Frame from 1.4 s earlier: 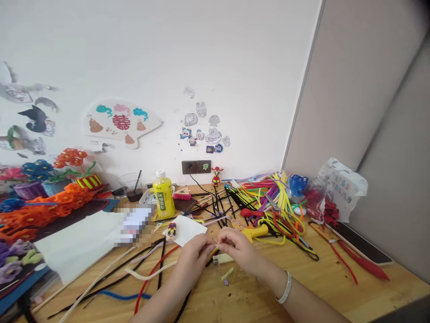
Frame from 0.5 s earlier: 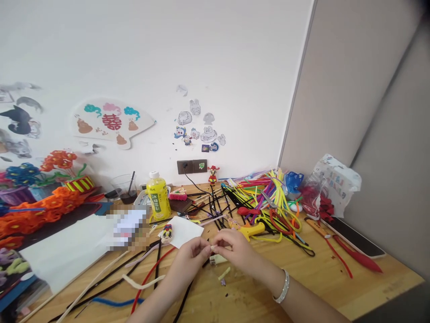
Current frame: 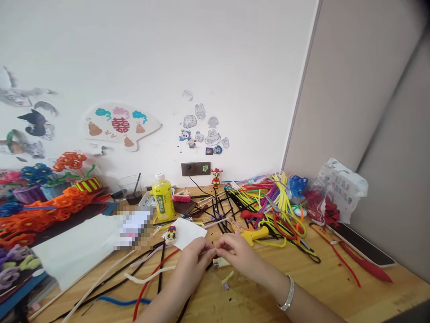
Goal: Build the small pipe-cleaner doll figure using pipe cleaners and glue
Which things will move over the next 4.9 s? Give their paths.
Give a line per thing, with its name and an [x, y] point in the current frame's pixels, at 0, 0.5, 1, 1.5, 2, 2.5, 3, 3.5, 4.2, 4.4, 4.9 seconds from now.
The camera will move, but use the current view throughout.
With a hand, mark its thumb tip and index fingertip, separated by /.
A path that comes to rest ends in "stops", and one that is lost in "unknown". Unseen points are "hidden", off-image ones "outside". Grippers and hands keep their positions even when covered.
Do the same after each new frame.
cream pipe cleaner: [168, 268] [170, 261] [170, 257] [172, 259] [171, 254] [169, 259] [169, 267] [165, 279] [167, 287] [167, 280] [173, 276]
left hand: [215, 250]/[215, 257] [214, 247]/[219, 254] [215, 251]/[218, 260] [215, 254]/[218, 259] [212, 253]/[216, 256] [214, 253]/[220, 253] [213, 251]/[218, 251] [213, 248]/[218, 252] [212, 244]/[213, 254] [211, 244]/[212, 251] [212, 251]/[219, 247]
right hand: [217, 252]/[217, 255] [219, 244]/[221, 246] [218, 253]/[221, 253] [215, 257]/[218, 255] [217, 250]/[220, 259] [219, 249]/[223, 251] [218, 247]/[219, 253] [216, 251]/[217, 254] [212, 248]/[218, 256] [212, 248]/[217, 256] [215, 243]/[218, 251]

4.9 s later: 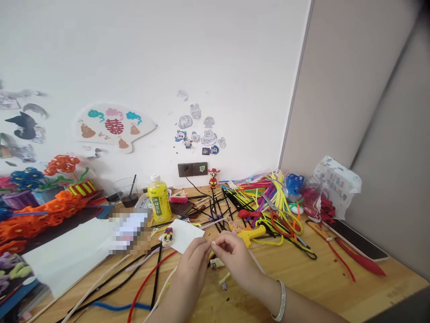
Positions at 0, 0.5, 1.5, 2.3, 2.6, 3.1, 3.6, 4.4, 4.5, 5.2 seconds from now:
cream pipe cleaner: [168, 279] [165, 281] [161, 270] [157, 262] [160, 257] [162, 257] [188, 258] [207, 241] [212, 241] [220, 251]
left hand: [208, 252]/[215, 247] [207, 251]/[215, 255] [202, 257]/[211, 261] [204, 255]/[209, 262] [199, 260]/[210, 262] [208, 257]/[212, 266] [205, 246]/[209, 251] [195, 245]/[201, 243] [199, 246]/[205, 247] [212, 242]/[207, 257]
right hand: [211, 244]/[214, 252] [211, 249]/[213, 259] [212, 252]/[215, 261] [211, 254]/[213, 260] [211, 254]/[212, 261] [210, 257]/[215, 261] [207, 259]/[203, 238] [222, 235]/[221, 238] [223, 236]/[223, 240] [215, 249]/[216, 256]

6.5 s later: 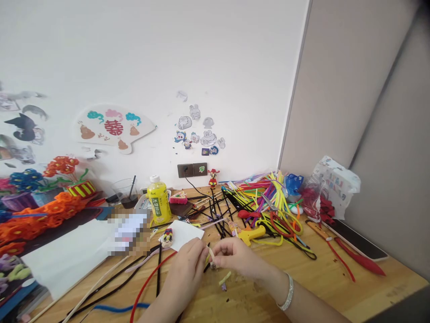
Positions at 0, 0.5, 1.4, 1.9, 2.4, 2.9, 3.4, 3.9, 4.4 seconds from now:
cream pipe cleaner: [212, 255] [224, 255] [214, 251] [216, 251] [217, 249] [222, 254] [256, 251] stops
left hand: [207, 248]/[204, 263] [213, 249]/[207, 266] [211, 254]/[214, 265] [216, 257]/[216, 270] [216, 254]/[218, 263] [212, 248]/[211, 262] [211, 247]/[211, 259] [213, 246]/[210, 261] [214, 244]/[212, 251]
right hand: [210, 262]/[210, 264] [211, 258]/[213, 261] [212, 254]/[213, 254] [213, 260]/[212, 251] [212, 256]/[217, 252] [211, 261]/[208, 245] [215, 250]/[214, 256] [212, 252]/[214, 257] [215, 245]/[216, 247]

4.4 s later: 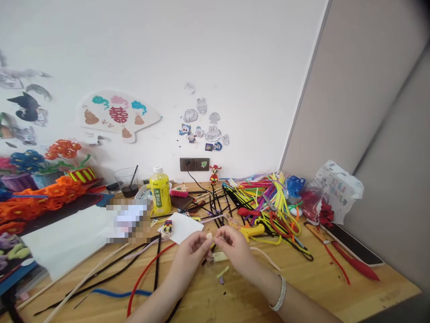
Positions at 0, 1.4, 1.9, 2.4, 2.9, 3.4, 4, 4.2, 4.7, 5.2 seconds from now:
cream pipe cleaner: [254, 249] [249, 235] [249, 234] [249, 234] [249, 231] [249, 232] [249, 231] [249, 230] [251, 239] [245, 239]
left hand: [215, 238]/[212, 244] [212, 236]/[207, 250] [211, 247]/[208, 258] [210, 250]/[208, 262] [214, 250]/[208, 262] [212, 246]/[208, 257] [212, 246]/[206, 258] [212, 247]/[209, 257] [215, 257]/[213, 266] [212, 240]/[208, 250]
right hand: [215, 239]/[216, 241] [211, 246]/[209, 250] [210, 253]/[210, 255] [210, 254]/[212, 257] [210, 254]/[212, 254] [212, 250]/[213, 250] [214, 249]/[214, 252] [214, 249]/[216, 253] [214, 252]/[216, 258] [212, 245]/[207, 250]

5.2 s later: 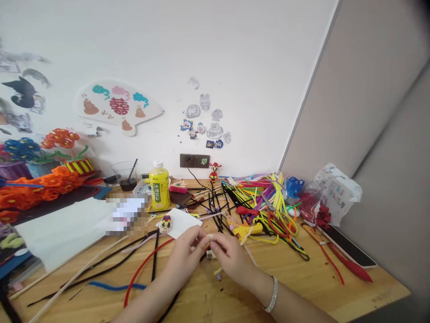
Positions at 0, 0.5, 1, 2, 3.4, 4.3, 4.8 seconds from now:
cream pipe cleaner: [245, 238] [250, 242] [250, 245] [252, 244] [216, 214] [174, 191] [177, 190]
red-handled scissors: hidden hidden hidden hidden [277, 219] [273, 216] [257, 209]
left hand: [211, 237]/[207, 247] [209, 242]/[211, 251] [209, 240]/[208, 250] [207, 237]/[204, 248] [198, 227]/[195, 237] [195, 218]/[191, 223] [187, 213]/[181, 211]
right hand: [211, 242]/[205, 247] [211, 244]/[214, 255] [210, 247]/[211, 257] [212, 244]/[214, 255] [228, 226]/[223, 226] [276, 214]/[282, 207] [256, 214]/[256, 200]

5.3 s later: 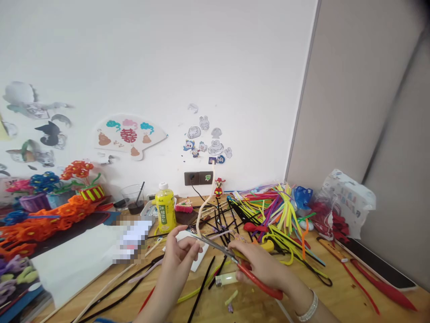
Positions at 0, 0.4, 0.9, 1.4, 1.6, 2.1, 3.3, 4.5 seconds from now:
cream pipe cleaner: [203, 205] [203, 208] [223, 219] [213, 214] [213, 219] [210, 231] stops
small cream pipe-cleaner coil: hidden hidden hidden hidden [204, 246] [203, 245] [218, 254] [217, 254]
red-handled scissors: [239, 263] [239, 267] [239, 267] [237, 268] [232, 260] [267, 232] stops
pale yellow lighter: [228, 278] [228, 278] [228, 278] [228, 278] [228, 278] [228, 278] [229, 258] [232, 255]
left hand: [199, 240]/[187, 229] [205, 245]/[189, 222] [202, 245]/[182, 220] [202, 244]/[185, 223] [201, 243]/[185, 222] [204, 242]/[199, 248] [220, 257]/[216, 270] [221, 256]/[217, 267]
right hand: [237, 277]/[228, 252] [233, 282]/[224, 258] [233, 280]/[225, 260] [227, 281]/[225, 268] [224, 268]/[227, 267] [268, 231]/[266, 225] [226, 255]/[233, 269] [218, 263]/[221, 260]

